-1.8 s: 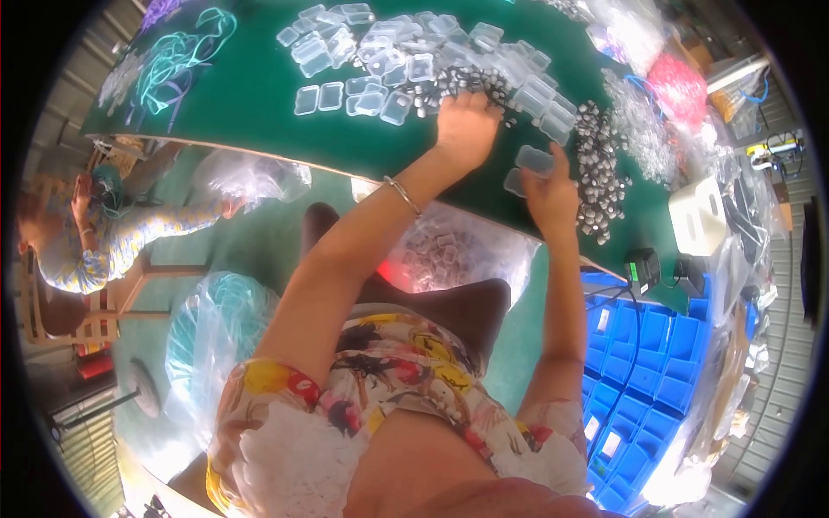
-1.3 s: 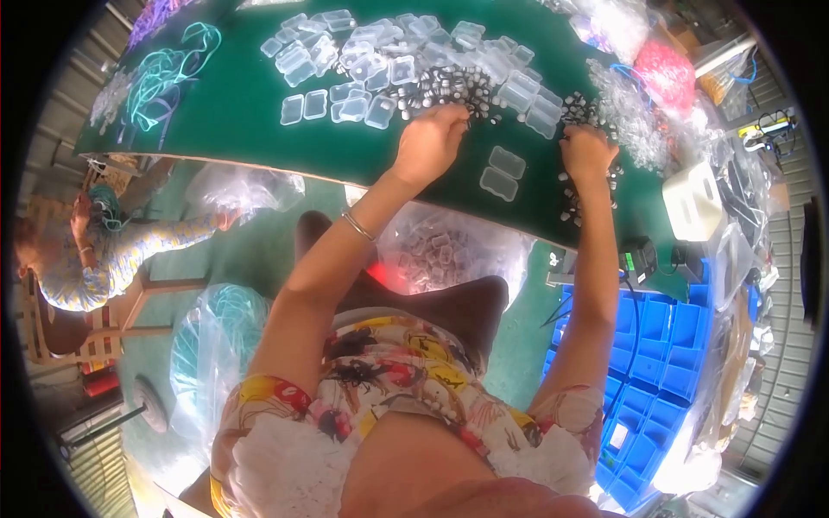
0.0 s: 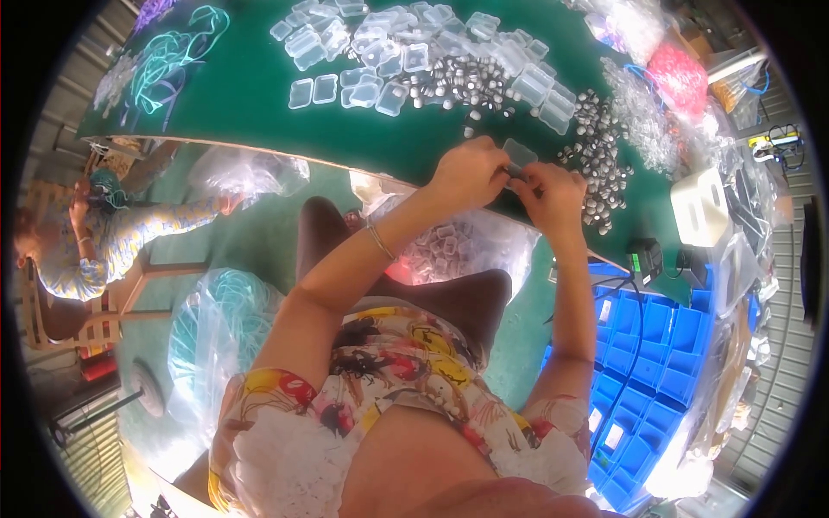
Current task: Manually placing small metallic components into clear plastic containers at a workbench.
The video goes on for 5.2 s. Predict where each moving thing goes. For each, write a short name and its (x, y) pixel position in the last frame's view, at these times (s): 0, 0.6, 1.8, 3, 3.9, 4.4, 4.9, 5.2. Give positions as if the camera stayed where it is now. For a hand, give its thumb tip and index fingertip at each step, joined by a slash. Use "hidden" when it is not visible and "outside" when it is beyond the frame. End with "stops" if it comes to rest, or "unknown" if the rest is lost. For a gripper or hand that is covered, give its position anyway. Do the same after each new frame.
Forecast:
clear hinged plastic box: (518, 161) (516, 172) (520, 162) (501, 180) hidden hidden hidden hidden
clear hinged plastic box: (558, 109) (558, 109) (558, 109) (558, 109) (558, 109) (558, 109) (523, 166) (521, 170)
left hand: (503, 175)/(503, 164) (501, 186)/(516, 140) (504, 191)/(516, 189) (498, 179)/(493, 168) (474, 135)/(474, 120) (510, 167)/(512, 161) (510, 186)/(513, 165) (510, 188)/(515, 152)
right hand: (520, 182)/(527, 175) (532, 172)/(537, 161) (528, 182)/(532, 152) (512, 177)/(511, 167) (565, 154)/(560, 146) (530, 175)/(534, 168) (540, 159)/(544, 147) (532, 179)/(542, 160)

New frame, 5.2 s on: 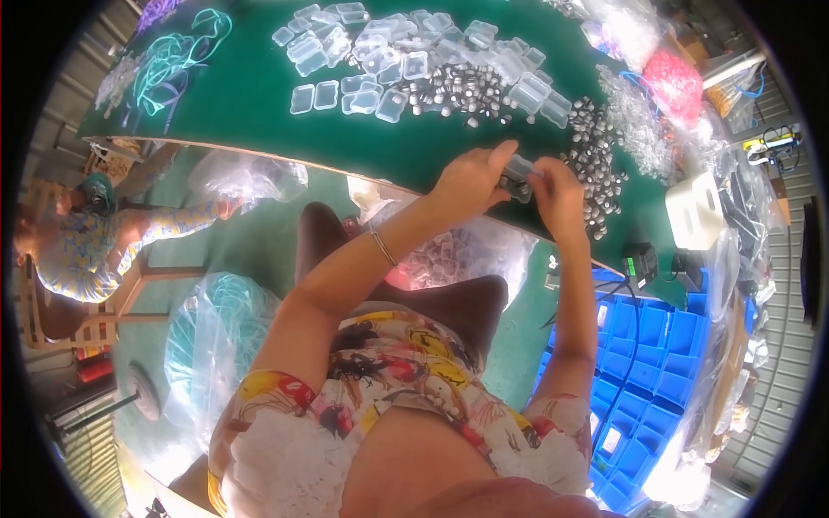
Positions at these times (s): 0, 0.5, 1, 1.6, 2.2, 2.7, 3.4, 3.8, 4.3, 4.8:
clear hinged plastic box: (553, 107) (553, 107) (553, 107) (553, 107) (553, 107) (553, 107) (524, 162) (508, 176) stops
left hand: (506, 195)/(512, 159) (505, 196)/(516, 162) (505, 198)/(524, 180) (506, 198)/(526, 180) (505, 195)/(523, 177) (502, 185)/(502, 172) (476, 140)/(476, 124) (475, 134)/(481, 133) (491, 166)/(497, 159) (499, 196)/(505, 176)
right hand: (528, 186)/(538, 167) (525, 197)/(532, 171) (529, 189)/(539, 163) (532, 203)/(529, 184) (526, 201)/(537, 166) (517, 187)/(521, 175) (531, 180)/(532, 177) (569, 163)/(574, 157) (522, 194)/(519, 186) (525, 177)/(531, 160)

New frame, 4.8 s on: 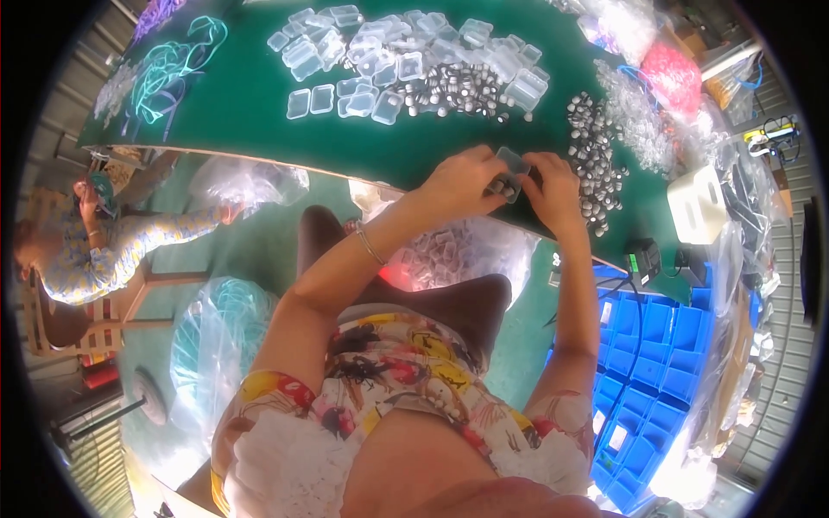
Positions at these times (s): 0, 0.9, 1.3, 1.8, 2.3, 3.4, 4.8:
clear hinged plastic box: (526, 88) (526, 88) (532, 93) (510, 180) (510, 180) (518, 190) hidden
clear hinged plastic box: (386, 107) (386, 107) (386, 107) (386, 107) (386, 107) (386, 107) (496, 156)
left hand: (498, 194)/(504, 174) (490, 197)/(485, 188) (485, 229)/(484, 219) (505, 120)/(503, 115) (487, 146)/(486, 142) (504, 201)/(510, 173) (414, 131)/(411, 123)
right hand: (525, 174)/(530, 157) (515, 141)/(510, 137) (544, 95)/(546, 91) (543, 163)/(544, 151) (575, 136)/(576, 133) (524, 201)/(527, 180) (511, 162)/(521, 155)

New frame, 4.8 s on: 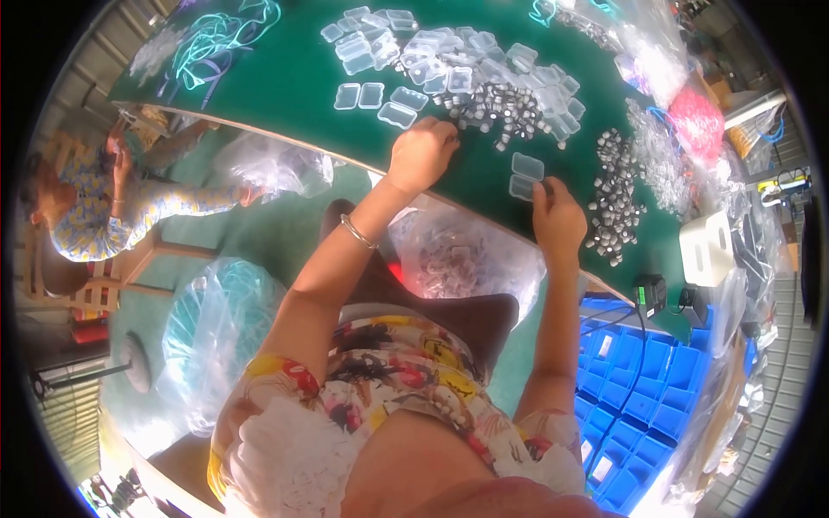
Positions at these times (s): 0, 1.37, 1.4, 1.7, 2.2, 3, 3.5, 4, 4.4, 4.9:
clear hinged plastic box: (526, 177) (526, 178) (526, 178) (527, 182) (529, 183) (529, 192) (525, 231) hidden hidden hidden
clear hinged plastic box: (562, 123) (562, 123) (562, 123) (562, 123) (562, 123) (562, 123) (562, 123) (564, 145) (549, 179) (534, 179)
left hand: (452, 143)/(450, 134) (513, 196)/(521, 175) (512, 198)/(521, 176) (514, 200)/(525, 155) (513, 202)/(530, 192) (517, 196)/(526, 179) (512, 238)/(506, 227) (501, 204)/(506, 191) (524, 199)/(531, 188) (503, 178)/(500, 173)
right hand: (539, 185)/(549, 180) (542, 176)/(545, 166) (545, 171)/(547, 160) (542, 176)/(547, 166) (539, 189)/(541, 173) (539, 198)/(541, 186) (553, 144)/(555, 134) (567, 162)/(567, 164) (553, 207)/(551, 200) (542, 210)/(540, 202)

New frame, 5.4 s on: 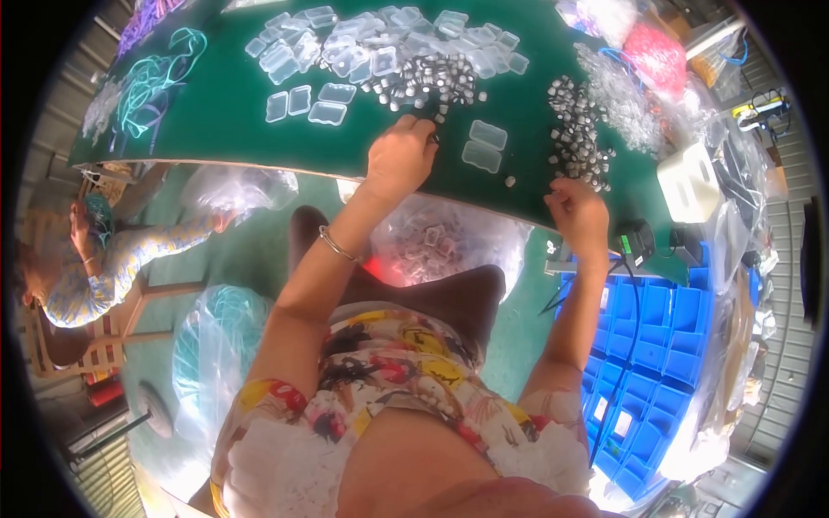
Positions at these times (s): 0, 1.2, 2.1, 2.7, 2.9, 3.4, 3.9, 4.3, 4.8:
clear hinged plastic box: (484, 146) (485, 146) (486, 146) (490, 150) (492, 147) (463, 145) hidden hidden hidden
clear hinged plastic box: hidden hidden hidden hidden hidden hidden (523, 61) (481, 149) (474, 152)
left hand: (433, 142)/(431, 134) (472, 166)/(474, 134) (473, 169)/(490, 150) (473, 167)/(490, 146) (479, 158)/(486, 134) (459, 158)/(455, 144) (463, 202)/(466, 182) (436, 126)/(435, 120) (443, 133)/(443, 125)
right hand: (552, 198)/(556, 188) (498, 142)/(499, 125) (498, 168)/(496, 157) (497, 170)/(504, 133) (496, 160)/(498, 129) (476, 126)/(477, 110) (530, 69)/(533, 59) (498, 122)/(495, 115) (518, 184)/(517, 176)

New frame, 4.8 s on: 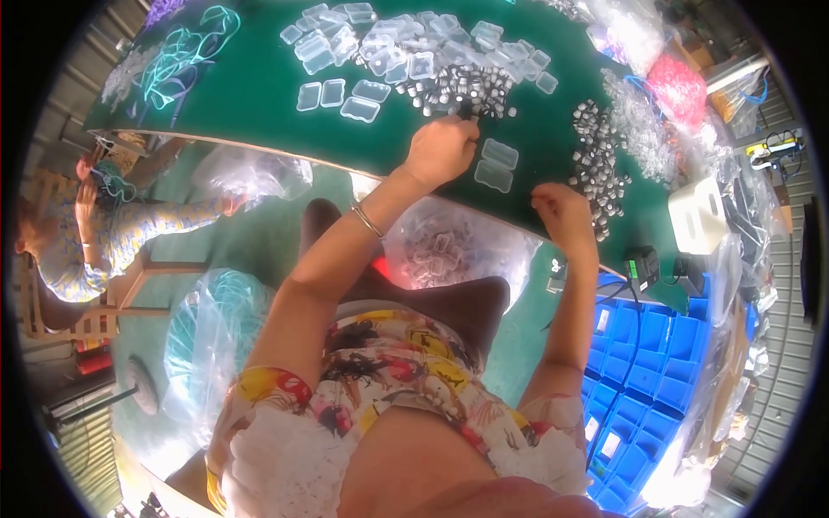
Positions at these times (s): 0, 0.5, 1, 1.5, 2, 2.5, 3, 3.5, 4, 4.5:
clear hinged plastic box: (496, 166) (496, 166) (496, 166) (499, 165) (504, 174) (493, 209) hidden hidden hidden hidden
clear hinged plastic box: (545, 82) (545, 82) (545, 82) (545, 82) (545, 82) (545, 82) (539, 118) (534, 159) stops
left hand: (471, 143)/(471, 136) (490, 174)/(490, 166) (485, 171)/(485, 163) (485, 188)/(489, 166) (490, 184)/(496, 159) (482, 215)/(477, 201) (533, 193)/(531, 183) (493, 176)/(496, 170) (533, 167)/(531, 160) (525, 184)/(530, 157)
right hand: (537, 202)/(537, 194) (535, 183)/(540, 183) (554, 176)/(560, 169) (521, 156)/(524, 145) (507, 188)/(511, 170) (538, 100)/(540, 86) (537, 138)/(534, 133) (574, 152)/(576, 145) (555, 168)/(557, 162) (541, 150)/(539, 140)

